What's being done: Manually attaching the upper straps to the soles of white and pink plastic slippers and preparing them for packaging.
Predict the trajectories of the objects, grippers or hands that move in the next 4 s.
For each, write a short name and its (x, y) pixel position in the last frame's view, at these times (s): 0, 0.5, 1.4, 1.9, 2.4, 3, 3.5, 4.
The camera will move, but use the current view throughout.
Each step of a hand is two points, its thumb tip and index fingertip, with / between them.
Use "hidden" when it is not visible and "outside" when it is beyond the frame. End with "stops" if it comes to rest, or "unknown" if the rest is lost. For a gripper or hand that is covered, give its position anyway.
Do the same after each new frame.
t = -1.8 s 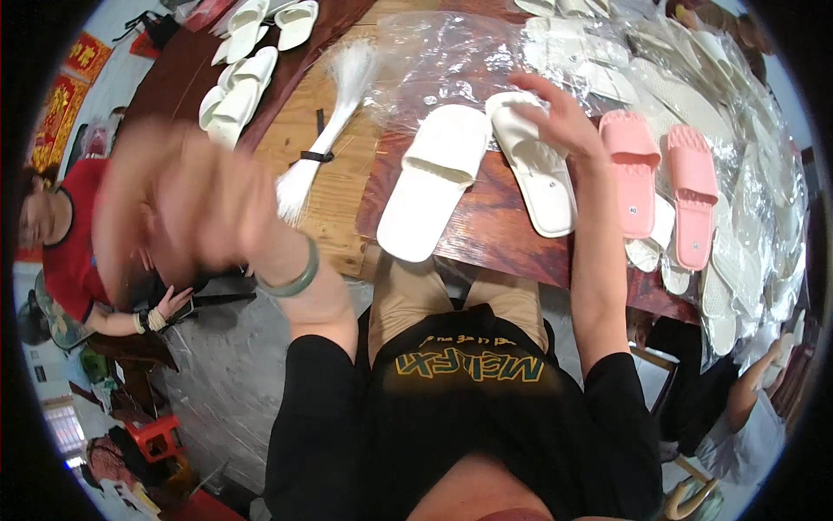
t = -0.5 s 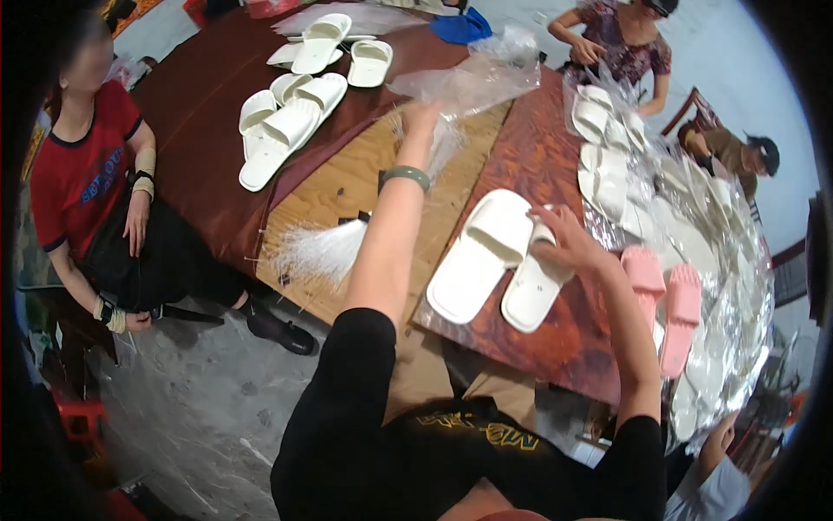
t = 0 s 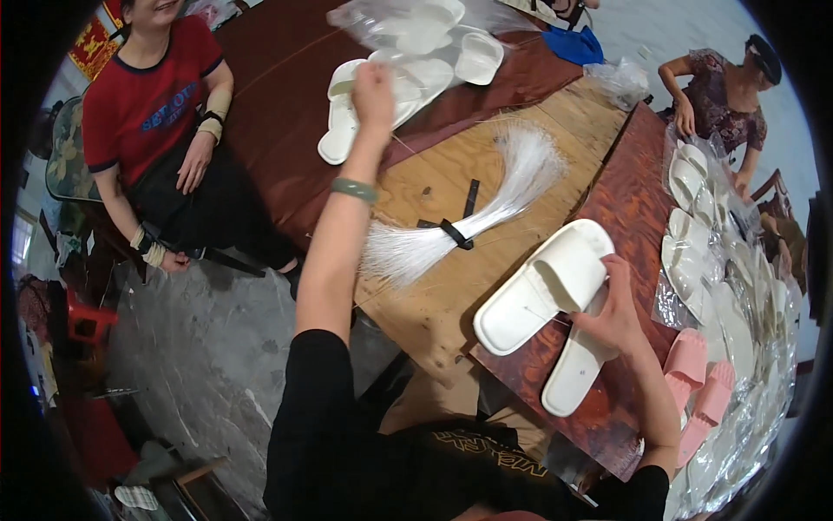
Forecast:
white slipper: (544, 287) (396, 108) hidden hidden hidden hidden hidden hidden
white slipper: (581, 358) (378, 32) hidden hidden hidden hidden hidden hidden
clear plastic bag: (391, 26) (289, 112) (363, 112) stops
pink slipper: (683, 367) (683, 367) (683, 367) (672, 381) (596, 347) (595, 337) (581, 324) (590, 335)
pink slipper: (707, 410) (707, 410) (707, 410) (696, 398) (634, 370) (646, 398) stops
thin plastic tie: hidden hidden hidden hidden (603, 371) (585, 366) (584, 349) (586, 356)
left hand: (383, 70)/(382, 67) (325, 141)/(318, 148) (541, 384)/(542, 388) (660, 390)/(650, 393) (562, 352)/(553, 354) (593, 346)/(592, 359) (587, 318)/(592, 320) (611, 313)/(609, 315)
right hand: (580, 311)/(603, 260) (426, 37)/(434, 48) (612, 443)/(618, 435) (716, 402)/(726, 388) (657, 374)/(674, 352) (577, 445)/(565, 439) (620, 306)/(613, 293) (616, 313)/(609, 300)

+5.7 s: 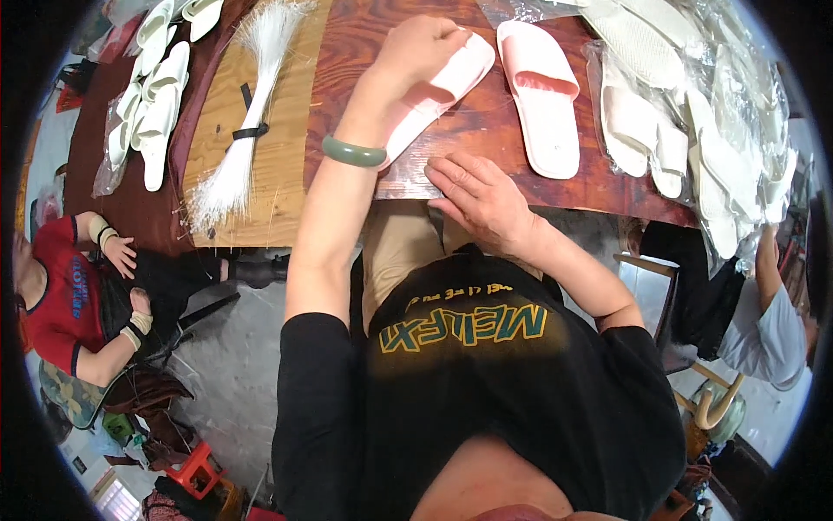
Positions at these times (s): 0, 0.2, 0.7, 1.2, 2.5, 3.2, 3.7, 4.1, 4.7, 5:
pink slipper: (436, 91) (423, 118) stops
thin plastic tie: hidden hidden (435, 178) (405, 132) hidden (506, 47) (504, 30) hidden hidden hidden
left hand: (468, 30)/(461, 32) (424, 72)/(419, 79) (422, 167)/(436, 153) (403, 105)/(406, 118) (437, 68)/(449, 50) (508, 58)/(501, 40) (489, 23)/(486, 35) (503, 32)/(498, 43) (501, 66)/(509, 73) (497, 66)/(502, 73)
right hand: (442, 204)/(434, 172) (449, 200)/(445, 178) (455, 192)/(453, 170) (456, 103)/(444, 75) (467, 19)/(467, 20) (525, 49)/(512, 32) (571, 111)/(554, 116) (550, 89)/(552, 101) (535, 88)/(530, 81) (532, 83)/(529, 76)

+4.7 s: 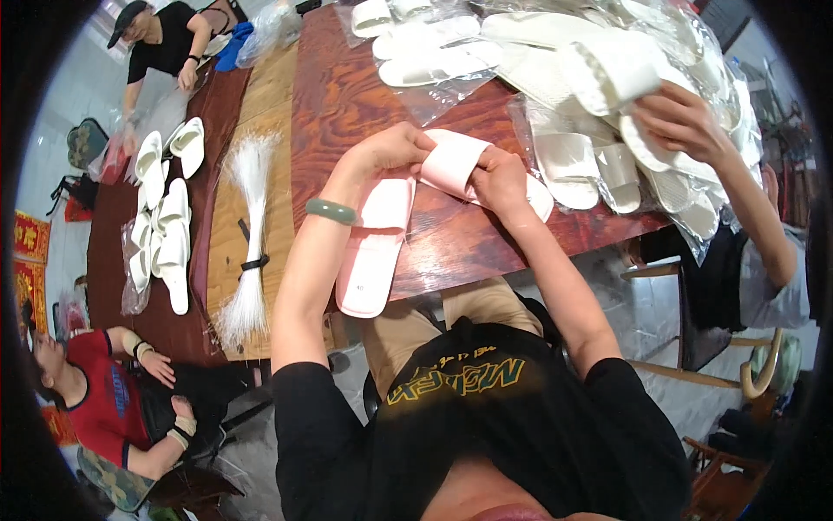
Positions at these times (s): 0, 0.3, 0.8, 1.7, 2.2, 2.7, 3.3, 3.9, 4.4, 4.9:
pink slipper: (479, 173) (481, 173) (480, 176) (476, 176) (479, 176) (475, 176) (467, 216) stops
left hand: (434, 160)/(443, 163) (431, 161)/(438, 165) (428, 165)/(431, 169) (422, 170)/(429, 173) (425, 167)/(433, 170) (420, 153)/(423, 159) (384, 147)/(393, 149) (371, 151)/(376, 149) stops
right hand: (470, 166)/(465, 161) (466, 163)/(462, 158) (463, 167)/(461, 167) (456, 171)/(458, 174) (450, 171)/(453, 174) (461, 177)/(462, 176) (387, 150)/(378, 145) (393, 149)/(392, 143) stops

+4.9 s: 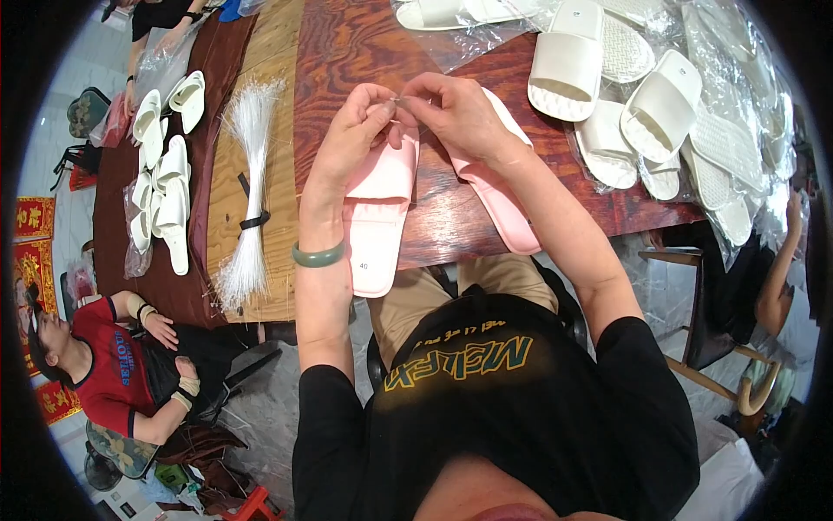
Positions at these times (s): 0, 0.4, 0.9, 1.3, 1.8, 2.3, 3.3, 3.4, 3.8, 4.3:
pink slipper: (380, 206) (380, 206) (380, 206) (380, 206) (380, 206) (380, 206) (402, 165) (402, 167) (372, 148) (188, 167)
pink slipper: (495, 182) (495, 182) (495, 182) (495, 182) (495, 182) (495, 182) (502, 167) (495, 170) (445, 170) (224, 179)
left hand: (391, 102)/(397, 103) (386, 100)/(393, 99) (385, 101)/(391, 101) (386, 101)/(392, 101) (392, 100)/(398, 100) (365, 73)/(368, 72) (475, 188)/(429, 170) (476, 173)/(439, 166) (411, 149)/(409, 143) (192, 179)/(183, 167)
right hand: (407, 102)/(409, 97) (409, 101)/(410, 95) (408, 102)/(410, 97) (409, 102)/(410, 98) (415, 101)/(415, 96) (432, 84)/(430, 80) (469, 87)/(478, 84) (462, 91)/(475, 88) (457, 72)/(462, 80) (439, 97)/(446, 90)

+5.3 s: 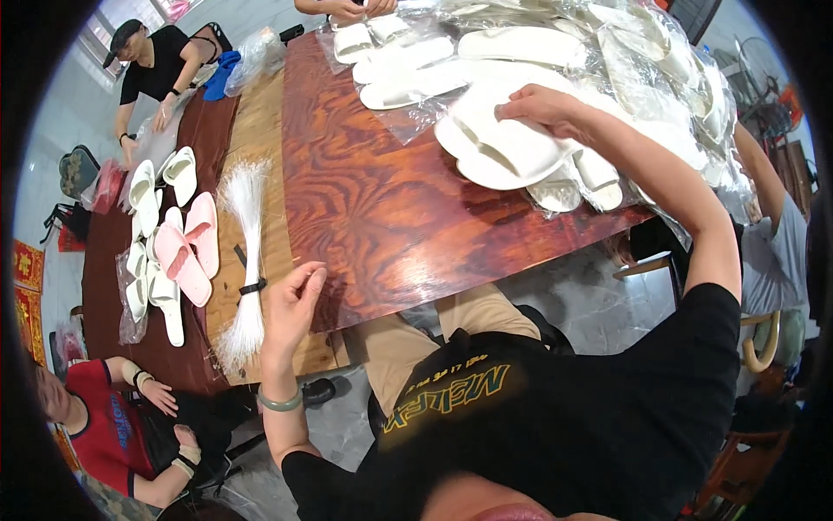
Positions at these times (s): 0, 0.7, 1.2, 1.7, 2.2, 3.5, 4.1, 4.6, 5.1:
white slipper: (479, 141) (359, 239) (359, 239) (362, 235) (361, 234) (361, 249) stops
white slipper: (514, 133) (419, 222) (419, 222) (419, 222) (419, 222) (419, 222) (419, 222) (430, 225) (432, 220)
thin plastic tie: (332, 272) (379, 256) (370, 250) hidden hidden (394, 161) (390, 203) hidden hidden
left hand: (314, 272)/(316, 266) (360, 249)/(367, 249) (373, 256)/(382, 254) (356, 223)/(351, 233) (357, 217)/(351, 226) (392, 165)/(395, 170) (389, 142)/(388, 153) (404, 168)/(394, 177) (402, 174)/(408, 173)
right hand: (496, 120)/(500, 127) (397, 240)/(391, 249) (374, 245)/(372, 239) (348, 178)/(344, 175) (343, 178)/(343, 174) (410, 160)/(396, 146) (399, 241)/(396, 256) (417, 212)/(410, 227) (420, 205)/(429, 213)

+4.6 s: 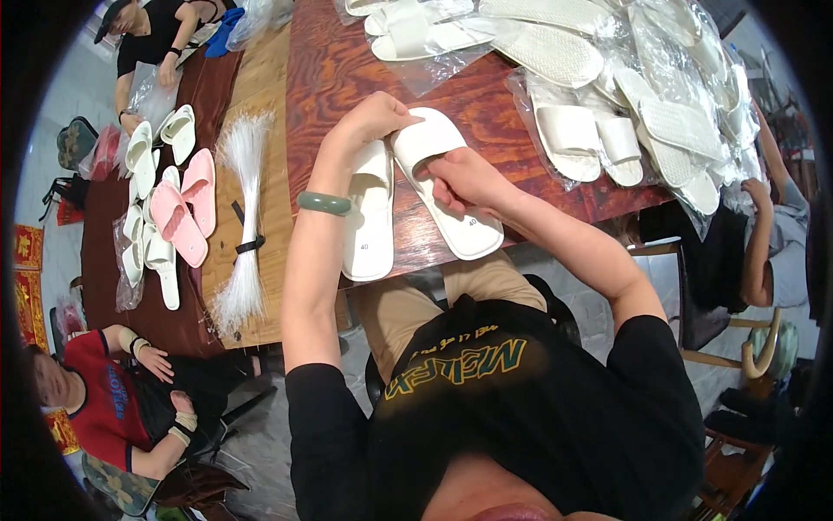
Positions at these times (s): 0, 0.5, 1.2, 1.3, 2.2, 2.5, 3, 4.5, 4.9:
left hand: (419, 122)/(408, 132) (417, 128)/(423, 128) (417, 135)/(427, 135) (415, 137)/(425, 137) (401, 139)/(405, 145) (375, 121)/(379, 128) (363, 137)/(375, 136) (347, 124)/(355, 121) (352, 128)/(357, 121)
right hand: (432, 168)/(423, 184) (434, 162)/(444, 171) (433, 170)/(438, 174) (432, 170)/(438, 174) (428, 175)/(435, 180) (417, 134)/(418, 129) (363, 122)/(359, 119) (371, 121)/(374, 113) (369, 125)/(372, 115)

